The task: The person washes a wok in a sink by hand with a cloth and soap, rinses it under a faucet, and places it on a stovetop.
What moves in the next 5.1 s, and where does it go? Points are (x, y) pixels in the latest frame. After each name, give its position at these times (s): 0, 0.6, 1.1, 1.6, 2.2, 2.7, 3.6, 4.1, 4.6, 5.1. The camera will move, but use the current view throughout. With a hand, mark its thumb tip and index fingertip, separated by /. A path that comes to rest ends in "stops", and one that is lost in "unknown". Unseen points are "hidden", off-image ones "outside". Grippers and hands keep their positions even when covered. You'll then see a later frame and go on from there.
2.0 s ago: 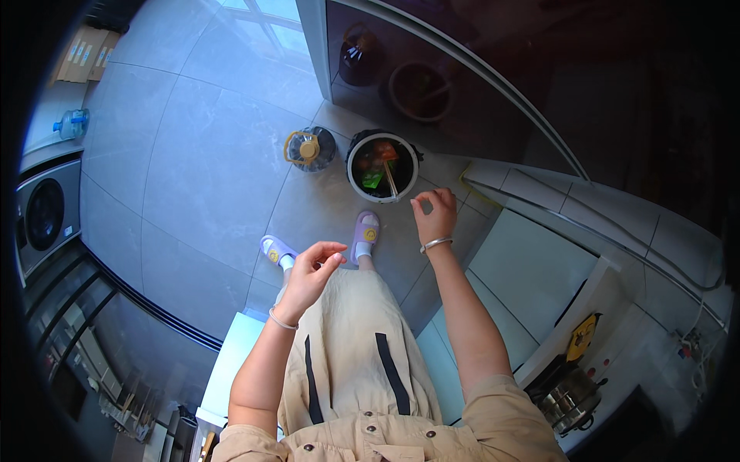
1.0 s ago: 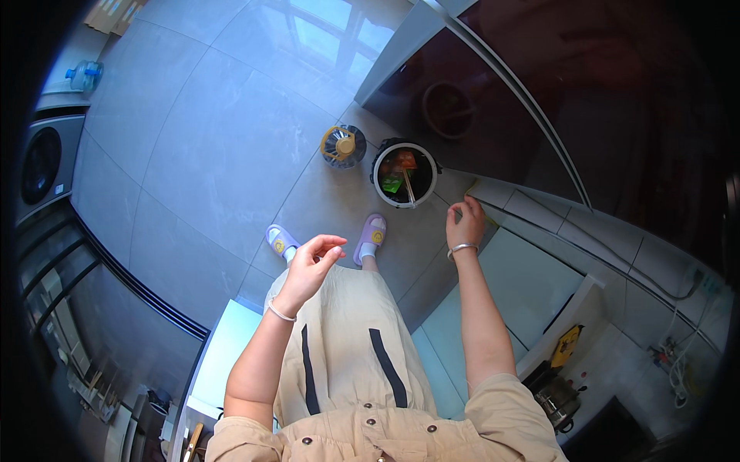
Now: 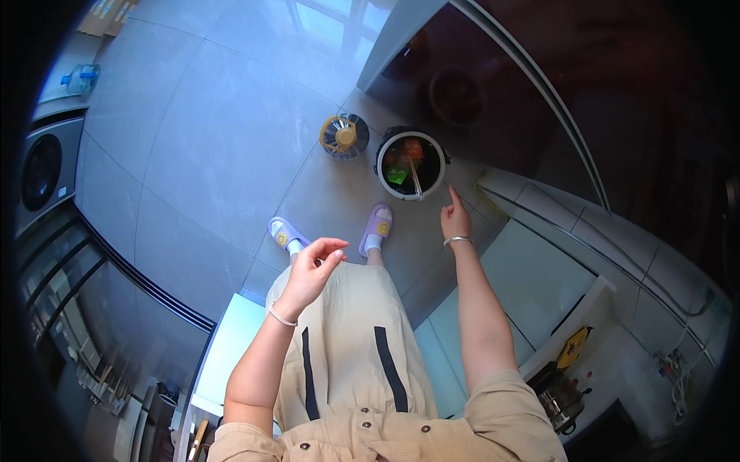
left hand: (343, 254)/(348, 249) (349, 258)/(353, 251) (346, 258)/(351, 252) (351, 259)/(356, 254) (356, 258)/(360, 253) (411, 217)/(406, 207) (436, 217)/(434, 208) (432, 216)/(429, 213) (440, 221)/(434, 216) (428, 216)/(424, 214)
right hand: (442, 214)/(447, 191) (450, 215)/(461, 192) (445, 185)/(460, 172) (474, 176)/(467, 166) (512, 175)/(483, 157) unknown

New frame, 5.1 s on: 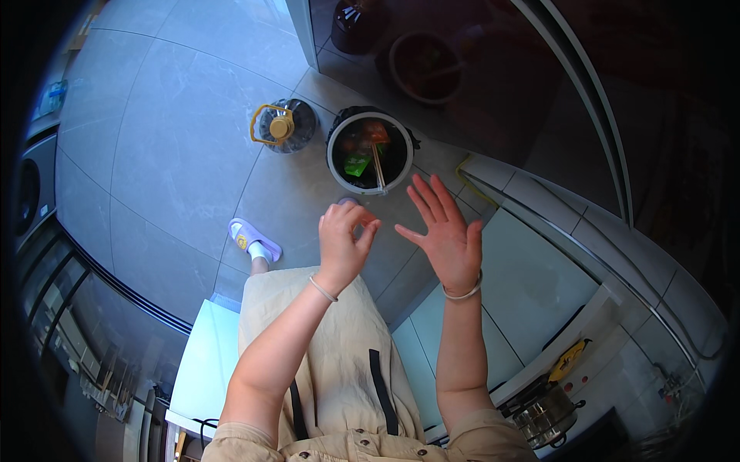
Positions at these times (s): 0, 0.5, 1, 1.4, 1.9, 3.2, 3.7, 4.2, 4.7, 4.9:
small grey dishcloth: hidden hidden hidden hidden hidden hidden hidden (356, 439) (336, 429) (354, 427)
left hand: (375, 225)/(369, 224) (333, 200)/(327, 202) (347, 183)/(342, 186) (341, 181)/(333, 187) (356, 199)/(321, 191) outside outside outside outside outside

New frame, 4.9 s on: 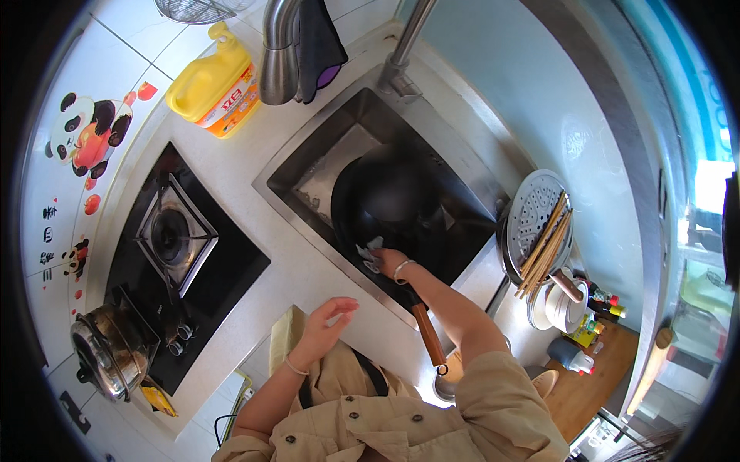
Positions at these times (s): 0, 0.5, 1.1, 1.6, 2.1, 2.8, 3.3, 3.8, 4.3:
black wok with wooden handle: (386, 210) (386, 210) (386, 210) (386, 210) (384, 220) (388, 189) (369, 194) (378, 199) (372, 206)
small grey dishcloth: (371, 254) (398, 253) (421, 238) (413, 269) (416, 289) (441, 259) (431, 263) (418, 260) (417, 258)
steel gooseneck faucet: (283, 23) (283, 23) (283, 23) (283, 23) (283, 23) (283, 23) (283, 23) (283, 23) outside
left hand: (350, 315)/(354, 305) (349, 316)/(353, 305) (352, 313)/(358, 301) (340, 314)/(347, 303) (346, 304)/(354, 293) (343, 299)/(351, 286) (354, 294)/(361, 283) (334, 287)/(338, 274) (282, 86)/(260, 59)
right hand: (377, 261)/(371, 252) (405, 252)/(402, 239) (414, 242)/(417, 237) (412, 274)/(418, 266) (413, 296)/(426, 291) (430, 270)/(435, 272) (424, 276)/(429, 276) (416, 273)/(425, 261) (409, 269)/(425, 256)

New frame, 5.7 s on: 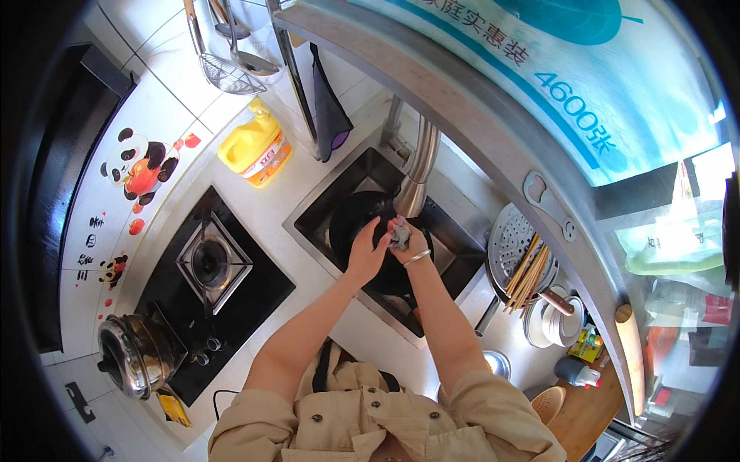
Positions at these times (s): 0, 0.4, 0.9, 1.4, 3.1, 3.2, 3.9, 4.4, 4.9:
small grey dishcloth: (399, 234) (408, 227) (407, 232) (405, 236) hidden hidden (385, 240) (378, 230) (380, 232)
left hand: (386, 235)/(380, 219) (408, 231)/(406, 225) (405, 227)/(399, 223) (398, 221)/(406, 198) (396, 229)/(392, 219) (398, 232)/(391, 216) (371, 228)/(372, 219) (384, 234)/(383, 220) (389, 234)/(391, 229)
right hand: (406, 218)/(398, 216) (418, 217)/(390, 212) (405, 219)/(393, 214) (412, 224)/(400, 219) (395, 216)/(380, 214) (397, 219)/(382, 214) (391, 215)/(385, 223) (387, 230)/(382, 215) (396, 222)/(379, 218)

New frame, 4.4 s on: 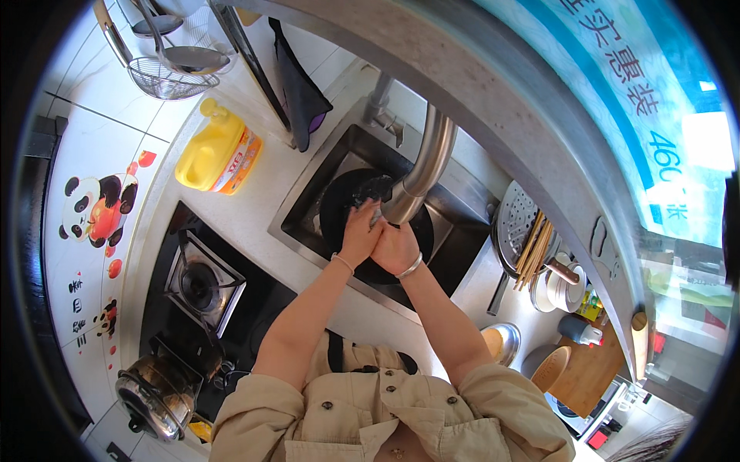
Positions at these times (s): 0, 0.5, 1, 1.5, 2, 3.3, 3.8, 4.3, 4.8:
small grey dishcloth: (377, 218) (381, 221) (385, 223) (389, 225) hidden (384, 224) (423, 252) (421, 229) (430, 201)
left hand: (384, 221)/(381, 204) (389, 220)/(390, 213) (394, 224)/(392, 202) (368, 201)/(367, 188) (390, 218)/(391, 196) (353, 201)/(360, 198) (389, 205)/(397, 213) (363, 209)/(368, 212) (372, 169)/(380, 169)
right hand: (387, 217)/(380, 203) (395, 206)/(376, 205) (395, 205)/(377, 198) (401, 193)/(383, 189) (388, 199)/(380, 195) (388, 202)/(386, 214) (421, 236)/(414, 238) (425, 214)/(422, 210) (441, 234)/(438, 231)

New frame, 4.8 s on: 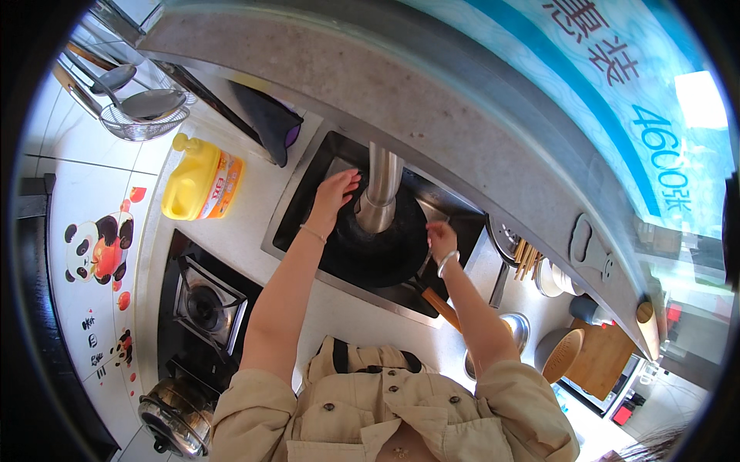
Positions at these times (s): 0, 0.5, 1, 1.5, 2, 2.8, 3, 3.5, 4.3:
black wok with wooden handle: (371, 233) (375, 232) (363, 231) (361, 279) (398, 331) (377, 362) (375, 348) (358, 322) (369, 299)
small grey dishcloth: (411, 199) (417, 171) (421, 145) stops
left hand: (348, 175)/(357, 173) (359, 144)/(372, 143) (325, 243)/(335, 238) (414, 324)/(426, 328) (447, 369)/(455, 363) (419, 390)/(425, 378) (418, 384)/(424, 372) (407, 372)/(410, 362) (417, 346)/(423, 334)
right hand: (432, 228)/(429, 224) (428, 307)/(434, 289) (412, 309)/(418, 309) (422, 342)/(425, 336) (438, 378)/(440, 361) (411, 398)/(408, 381) (410, 393)/(407, 376) (399, 382)/(392, 367) (423, 351)/(410, 345)

